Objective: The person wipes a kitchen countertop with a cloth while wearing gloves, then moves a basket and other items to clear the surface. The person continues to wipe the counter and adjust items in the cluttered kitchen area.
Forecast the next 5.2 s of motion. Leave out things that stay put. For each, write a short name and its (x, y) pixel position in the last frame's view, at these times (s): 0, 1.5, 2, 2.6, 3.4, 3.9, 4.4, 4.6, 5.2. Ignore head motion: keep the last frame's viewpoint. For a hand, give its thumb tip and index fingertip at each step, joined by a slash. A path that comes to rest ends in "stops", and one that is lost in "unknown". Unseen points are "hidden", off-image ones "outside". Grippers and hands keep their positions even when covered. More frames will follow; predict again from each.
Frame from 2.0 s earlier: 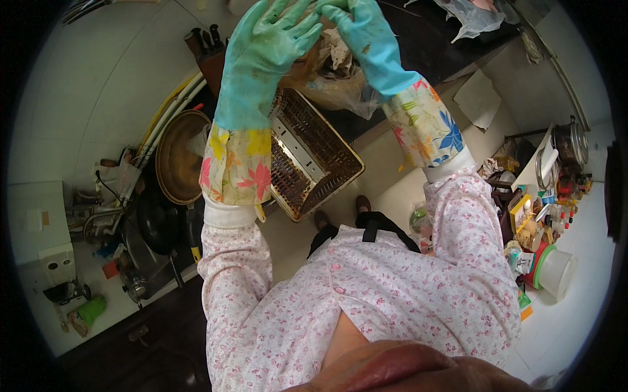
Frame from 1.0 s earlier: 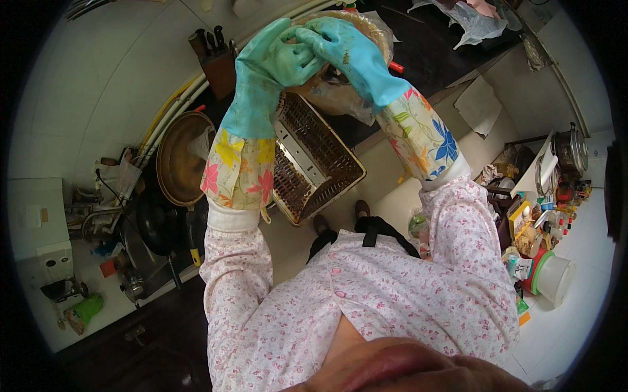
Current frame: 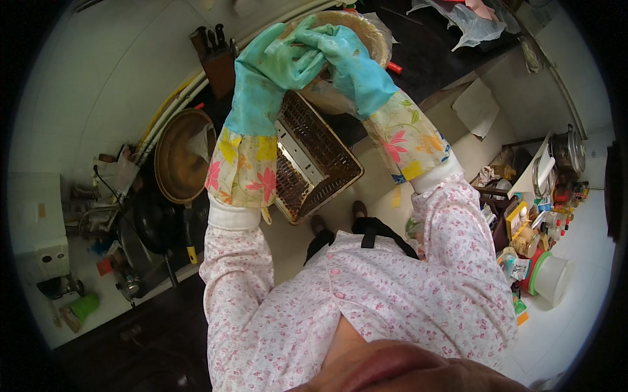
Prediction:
crumpled soiled paper towel: (338, 51) (338, 51) (338, 51) (338, 51) (338, 51) (343, 49) (346, 22) (346, 12) (336, 8)
left hand: (266, 44)/(278, 29) (275, 42)/(303, 21) (271, 44)/(291, 24) (326, 58)/(329, 33) (201, 52)/(217, 26) (221, 44)/(236, 22) (261, 20)/(276, 2) (278, 21)/(303, 9) (302, 21)/(331, 11)
right hand: (307, 37)/(299, 39) (319, 39)/(306, 36) (316, 41)/(310, 41) (323, 42)/(317, 34) (361, 43)/(349, 31) (351, 37)/(351, 34) (365, 9)/(364, 9) (356, 6)/(364, 5) (346, 11)/(346, 6)

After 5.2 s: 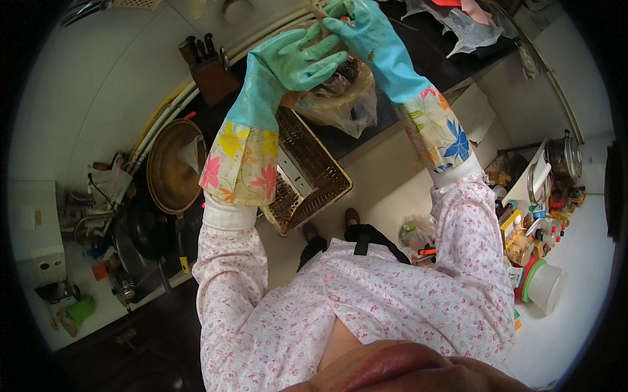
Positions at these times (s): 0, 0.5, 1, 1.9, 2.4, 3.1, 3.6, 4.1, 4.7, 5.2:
crumpled soiled paper towel: (320, 21) (304, 35) (300, 45) (328, 46) (327, 45) (329, 48) (320, 76) stops
left hand: (287, 34)/(317, 22) (276, 38)/(298, 32) (267, 50)/(286, 38) (265, 53)/(310, 48) (265, 44)/(299, 38) (235, 26)/(249, 9) (269, 16)/outside (303, 34)/(306, 9) (204, 32)/(206, 10) (202, 42)/(208, 23)
right hand: (332, 22)/(333, 16) (309, 37)/(311, 28) (305, 51)/(301, 37) (335, 32)/(333, 27) (341, 31)/(338, 24) (330, 38)/(328, 25) (301, 11)/(295, 10) (288, 19)/(287, 15) (272, 64)/(278, 60) (245, 104)/(255, 109)

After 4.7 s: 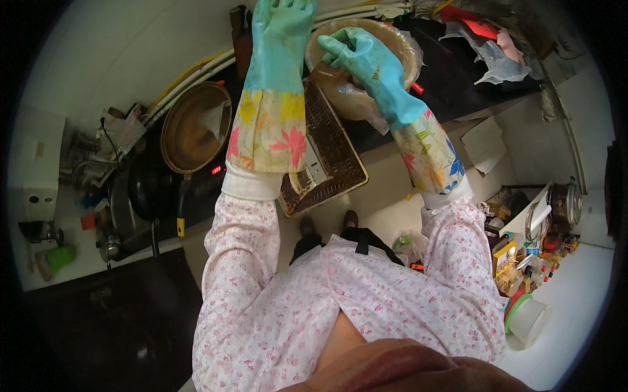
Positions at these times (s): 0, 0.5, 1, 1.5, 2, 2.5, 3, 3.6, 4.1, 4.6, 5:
left hand: outside (266, 7)/outside outside outside (330, 20)/outside (324, 25)/(335, 3) (334, 32)/(335, 22) (323, 29)/(335, 11) (324, 31)/(338, 6) (330, 41)/(336, 20) (302, 21)/(316, 3)
right hand: (328, 45)/(331, 43) (293, 74)/(299, 82) (287, 83)/(294, 92) (294, 95)/(298, 99) (352, 29)/(337, 34) (342, 21)/(330, 27) (350, 21)/(343, 18) (352, 27)/(341, 24) (330, 43)/(325, 43) (330, 45)/(330, 47) (332, 46)/(331, 50)

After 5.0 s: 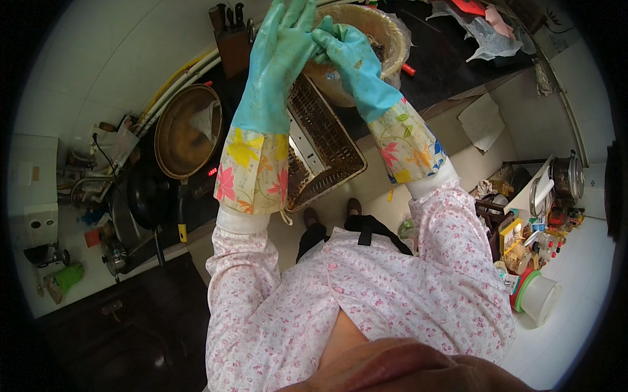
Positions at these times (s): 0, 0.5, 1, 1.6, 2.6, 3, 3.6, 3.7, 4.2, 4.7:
left hand: (281, 12)/outside (283, 13)/outside (328, 36)/(341, 7) (278, 18)/outside (277, 16)/outside (274, 20)/outside (266, 19)/outside (263, 21)/(273, 0) (278, 43)/(275, 9) (239, 24)/(252, 3)
right hand: (315, 34)/(315, 38) (315, 33)/(313, 40) (312, 41)/(314, 43) (309, 39)/(311, 45) (309, 41)/(311, 45) (308, 45)/(310, 46) (299, 51)/(300, 52) (298, 51)/(299, 52) (278, 61)/(280, 66) (277, 71)/(279, 83)

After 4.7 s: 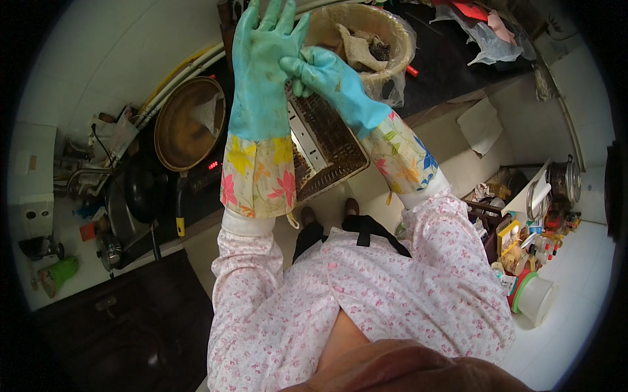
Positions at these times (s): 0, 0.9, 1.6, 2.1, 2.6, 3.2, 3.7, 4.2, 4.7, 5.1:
left hand: (249, 17)/outside (299, 37)/(298, 16) (250, 18)/outside (256, 18)/outside (275, 12)/outside (265, 14)/outside (283, 15)/outside (283, 19)/(277, 1) (249, 29)/(240, 4) (211, 48)/(205, 30)
right hand: (286, 64)/(287, 76) (285, 45)/(283, 48) (283, 54)/(280, 66) (284, 68)/(283, 80) (266, 59)/(284, 50) (256, 80)/(284, 88) (258, 88)/(281, 100) (259, 93)/(278, 108) (248, 82)/(256, 91) (235, 93)/(252, 111)

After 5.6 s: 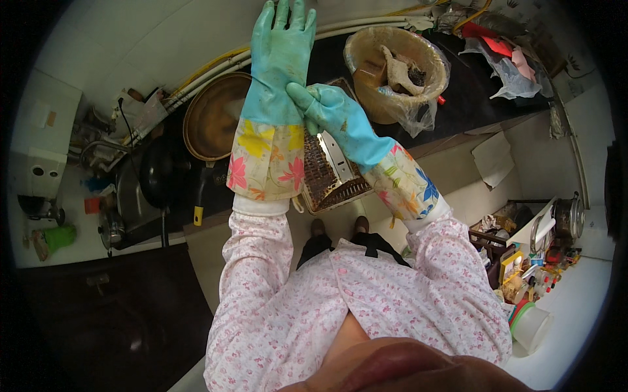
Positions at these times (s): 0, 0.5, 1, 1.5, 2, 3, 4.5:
left hand: (262, 14)/outside (272, 3)/outside (301, 14)/outside (303, 25)/(297, 12) (305, 35)/(312, 9) (326, 38)/(316, 8) (282, 32)/(303, 11)
right hand: (296, 89)/(304, 118) (304, 80)/(308, 103) (280, 87)/(299, 99) (277, 94)/(296, 111) (327, 41)/(320, 55) (335, 36)/(329, 39) (327, 49)/(326, 48)

